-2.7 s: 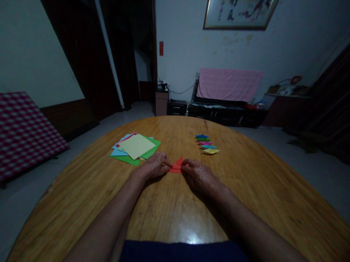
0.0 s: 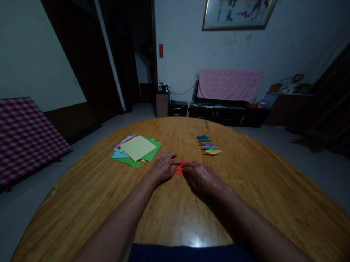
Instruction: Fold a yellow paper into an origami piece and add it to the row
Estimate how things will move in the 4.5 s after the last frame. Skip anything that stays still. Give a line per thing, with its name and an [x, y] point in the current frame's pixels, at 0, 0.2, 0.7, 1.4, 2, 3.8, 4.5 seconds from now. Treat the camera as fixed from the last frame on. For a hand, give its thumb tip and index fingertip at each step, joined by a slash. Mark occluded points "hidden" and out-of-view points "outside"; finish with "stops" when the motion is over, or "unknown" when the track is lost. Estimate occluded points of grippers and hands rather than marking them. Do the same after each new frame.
right hand: [187, 172]/[184, 176] [186, 172]/[183, 176] [186, 172]/[186, 177] [185, 168]/[186, 172] [184, 168]/[187, 164] [185, 169]/[183, 159] [185, 168]/[182, 161]

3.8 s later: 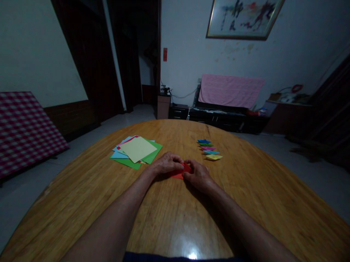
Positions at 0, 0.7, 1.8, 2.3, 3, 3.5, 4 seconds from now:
right hand: [185, 173]/[184, 163] [186, 173]/[182, 165] [185, 169]/[183, 162] [188, 168]/[185, 160] [190, 171]/[184, 172] [189, 173]/[182, 172] [186, 174]/[181, 176]

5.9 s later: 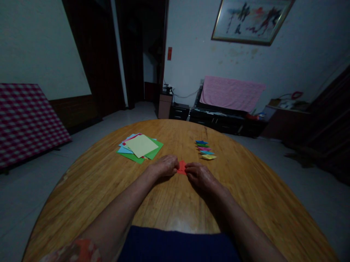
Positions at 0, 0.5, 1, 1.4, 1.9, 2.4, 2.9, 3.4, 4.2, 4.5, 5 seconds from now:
left hand: [176, 170]/[178, 172] [178, 171]/[178, 171] [177, 169]/[176, 171] [177, 169]/[176, 171] [178, 167]/[175, 170] [174, 166]/[169, 170] [173, 165]/[169, 169] [174, 165]/[170, 169] [172, 164]/[170, 167] [172, 164]/[170, 167] [171, 165]/[167, 166]
right hand: [188, 172]/[183, 173] [189, 171]/[187, 174] [187, 171]/[185, 174] [188, 174]/[185, 175] [187, 170]/[187, 173] [186, 167]/[186, 172] [193, 172]/[191, 174] [192, 168]/[193, 173] [187, 169]/[186, 172] [186, 171]/[185, 176] [186, 177]/[180, 174]

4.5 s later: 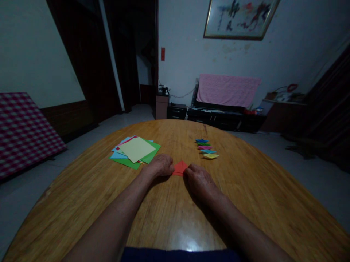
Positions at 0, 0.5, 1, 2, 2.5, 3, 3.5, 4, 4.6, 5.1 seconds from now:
red origami paper: [180, 169] [179, 168] [181, 169] [185, 170] [183, 167] [179, 169] [182, 170] [179, 168] [182, 161] [186, 154]
left hand: [171, 167]/[169, 171] [169, 168]/[166, 170] [174, 165]/[177, 168] [182, 171]/[177, 170] [181, 170]/[177, 170] [172, 170]/[168, 169] [165, 171]/[166, 171] [165, 170]/[166, 171] [168, 168]/[167, 169] [185, 158]/[183, 160]
right hand: [187, 174]/[186, 179] [187, 181]/[180, 177] [187, 182]/[181, 177] [202, 183]/[197, 183] [188, 181]/[179, 172] [188, 182]/[181, 175] [197, 179]/[198, 185] [181, 169]/[187, 168] [189, 167]/[184, 161] [182, 160]/[182, 154]

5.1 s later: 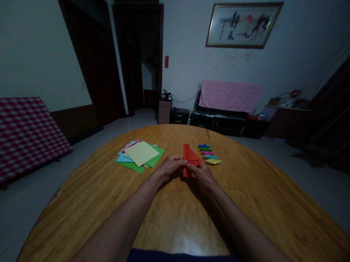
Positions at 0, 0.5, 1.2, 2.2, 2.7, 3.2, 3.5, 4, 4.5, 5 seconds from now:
red origami paper: [190, 159] [190, 165] [184, 169] stops
left hand: [189, 163]/[186, 164] [182, 167]/[182, 167] [177, 169]/[174, 175] [173, 167]/[168, 171] stops
right hand: [186, 164]/[186, 159] [194, 172]/[189, 163] [192, 171]/[192, 176] [192, 170]/[194, 175] [194, 170]/[196, 175] [193, 171]/[197, 175] [194, 171]/[197, 175] [196, 170]/[200, 175] [195, 170]/[199, 175] [195, 169]/[194, 170]

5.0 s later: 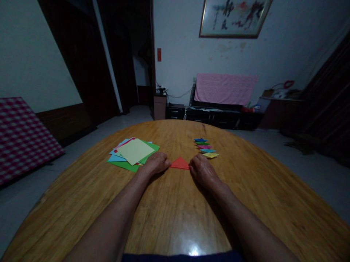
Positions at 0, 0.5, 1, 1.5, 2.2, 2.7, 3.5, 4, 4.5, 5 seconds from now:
left hand: [170, 163]/[165, 167] [169, 163]/[166, 165] [169, 163]/[166, 165] [165, 163]/[166, 165] [172, 164]/[174, 166] [175, 165]/[173, 165] [165, 165]/[166, 165] [168, 164]/[168, 164] [169, 165]/[168, 165] [166, 164]/[166, 167]
right hand: [191, 165]/[191, 166] [188, 166]/[186, 170] [180, 178]/[179, 171] [180, 178]/[179, 170] [180, 178]/[180, 172] [181, 179]/[182, 174] [191, 179]/[190, 177] [191, 178]/[192, 178] [185, 169]/[189, 167] [187, 170]/[190, 168]

